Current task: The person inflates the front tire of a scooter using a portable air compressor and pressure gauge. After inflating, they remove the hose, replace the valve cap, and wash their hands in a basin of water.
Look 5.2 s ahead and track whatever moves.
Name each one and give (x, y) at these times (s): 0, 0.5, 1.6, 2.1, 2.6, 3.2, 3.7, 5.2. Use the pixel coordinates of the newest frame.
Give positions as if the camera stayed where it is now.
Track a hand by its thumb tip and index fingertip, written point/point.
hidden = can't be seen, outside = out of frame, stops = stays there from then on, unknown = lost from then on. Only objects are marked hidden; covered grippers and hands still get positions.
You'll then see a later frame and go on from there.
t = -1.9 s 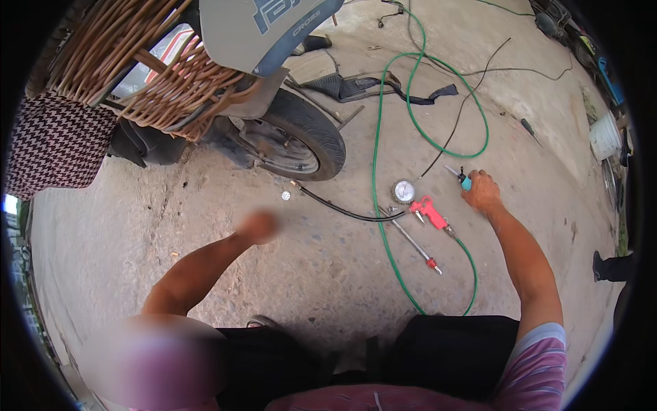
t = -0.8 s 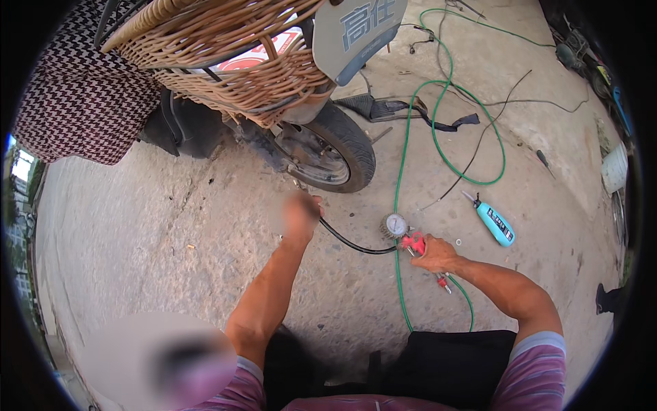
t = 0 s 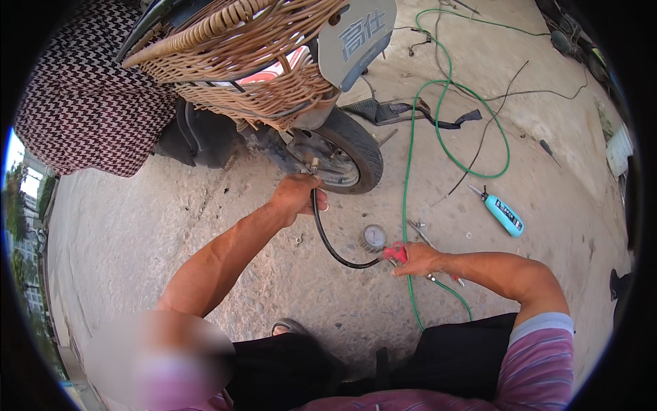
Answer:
red tire inflator with gauge and hose: (393, 252) (374, 254) (375, 254) (380, 253) (378, 252) (381, 251) (421, 267) (430, 265)
left hand: (317, 176)/(322, 185) (287, 176)/(293, 178) (319, 179)/(316, 168) (323, 185)/(319, 173) (321, 179)/(317, 168) (325, 177)/(321, 167) (322, 252)/(312, 257) (330, 182)/(331, 182)
right hand: (396, 276)/(408, 257) (374, 278)/(389, 268) (379, 275)/(394, 267) (382, 275)/(394, 262) (384, 273)/(399, 262) (385, 273)/(400, 262) (438, 282)/(443, 270) (441, 266)/(444, 256)

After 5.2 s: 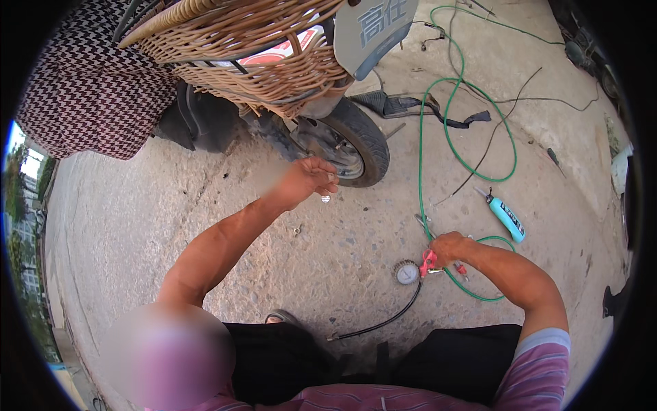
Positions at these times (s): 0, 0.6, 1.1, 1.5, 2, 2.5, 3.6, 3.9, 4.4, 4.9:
left hand: (331, 174)/(333, 173) (318, 157)/(319, 158) (325, 158)/(320, 158) (329, 154)/(327, 151) (333, 151)/(328, 147) (332, 154)/(327, 151) (290, 231)/(285, 227) (295, 229)/(297, 225) (342, 222)/(347, 211) (345, 219)/(346, 222)
right hand: (438, 266)/(442, 256) (437, 265)/(442, 256) (436, 265)/(441, 256) (436, 265)/(442, 255) (437, 263)/(442, 255) (437, 264)/(441, 255) (427, 258)/(429, 248) (422, 258)/(424, 249) (372, 244)/(374, 239) (366, 223)/(368, 225)

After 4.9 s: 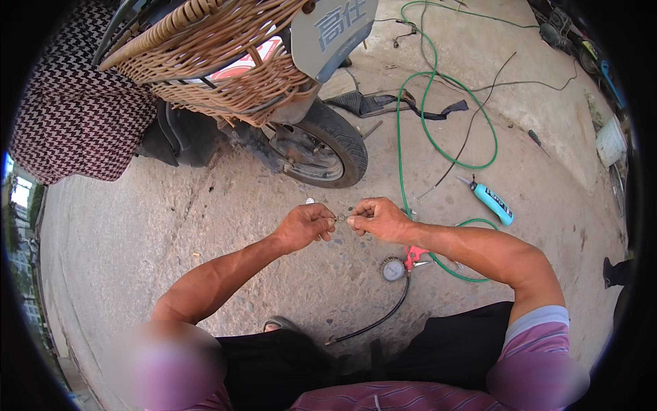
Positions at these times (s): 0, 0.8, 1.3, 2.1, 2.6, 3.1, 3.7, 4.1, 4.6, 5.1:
small metal valve core tool: (340, 218) (303, 183) (303, 166) (303, 164) (303, 163) (305, 163) (304, 167) (306, 164) stops
left hand: (331, 220)/(333, 222) (300, 180)/(307, 187) (299, 166)/(305, 173) (300, 166)/(306, 172) (301, 165)/(306, 171) (306, 166)/(305, 170) (301, 168)/(297, 166) (305, 166)/(301, 167) (305, 164)/(308, 172) (305, 167)/(307, 174)
right hand: (352, 222)/(354, 223) (359, 239)/(359, 238) (361, 240)/(361, 239) (362, 240)/(362, 238) (363, 240)/(363, 239) (363, 240)/(364, 239) (309, 172)/(310, 179) (313, 158)/(310, 162) stops

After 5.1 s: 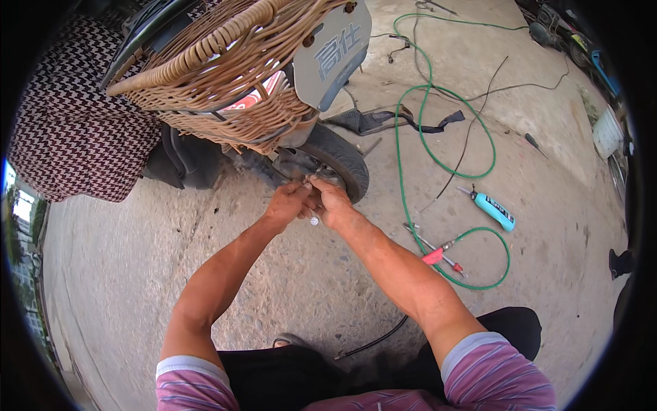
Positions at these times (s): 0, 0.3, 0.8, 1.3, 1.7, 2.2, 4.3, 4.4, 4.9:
left hand: (308, 188)/(310, 194) (303, 185)/(304, 191) (305, 183)/(306, 191) (306, 182)/(312, 192) (304, 183)/(301, 184) (308, 185)/(310, 192) (304, 186)/(300, 189) (307, 186)/(305, 190) (306, 180)/(301, 183)

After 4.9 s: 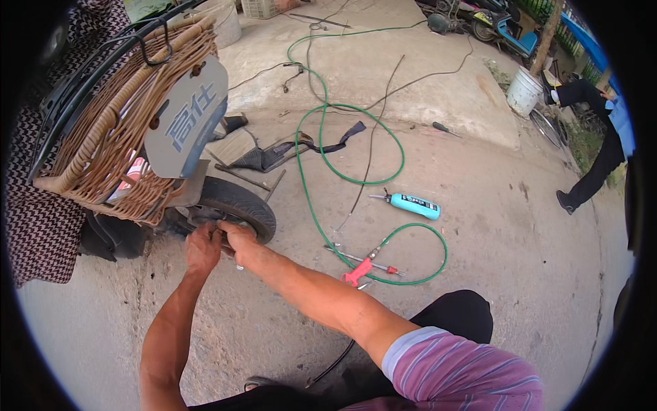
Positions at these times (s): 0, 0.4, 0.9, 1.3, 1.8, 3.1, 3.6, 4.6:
right hand: (219, 220)/(218, 229) (218, 222)/(217, 234) (220, 223)/(217, 230) (222, 233)/(218, 240) (243, 245)/(242, 254) (242, 251)/(242, 261) (242, 252)/(243, 261) (242, 256)/(244, 266)

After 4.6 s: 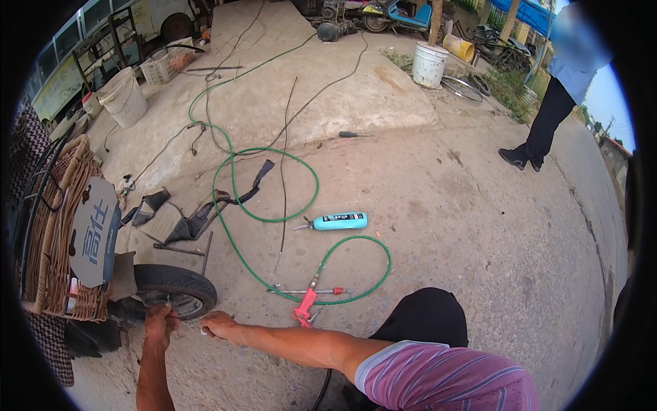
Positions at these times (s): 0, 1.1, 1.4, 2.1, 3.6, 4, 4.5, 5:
red tire inflator with gauge and hose: (304, 309) (304, 309) (304, 309) (276, 315) (265, 331) (263, 307) (259, 303) (257, 319)
small metal valve core tool: (168, 303) (202, 334) hidden hidden hidden hidden hidden hidden
left hand: (166, 304)/(169, 307) (208, 338)/(201, 331) (203, 352)/(200, 350) (159, 340)/(171, 343) (174, 313)/(171, 315) (175, 308)/(174, 311) (173, 303)/(171, 309) (176, 303)/(180, 311)
right hand: (199, 321)/(205, 329) (205, 323)/(211, 333) (301, 389)/(299, 381) (210, 354)/(219, 348) (277, 343)/(280, 324) (273, 322)/(276, 299) (269, 319)/(270, 294) (250, 322)/(257, 303)

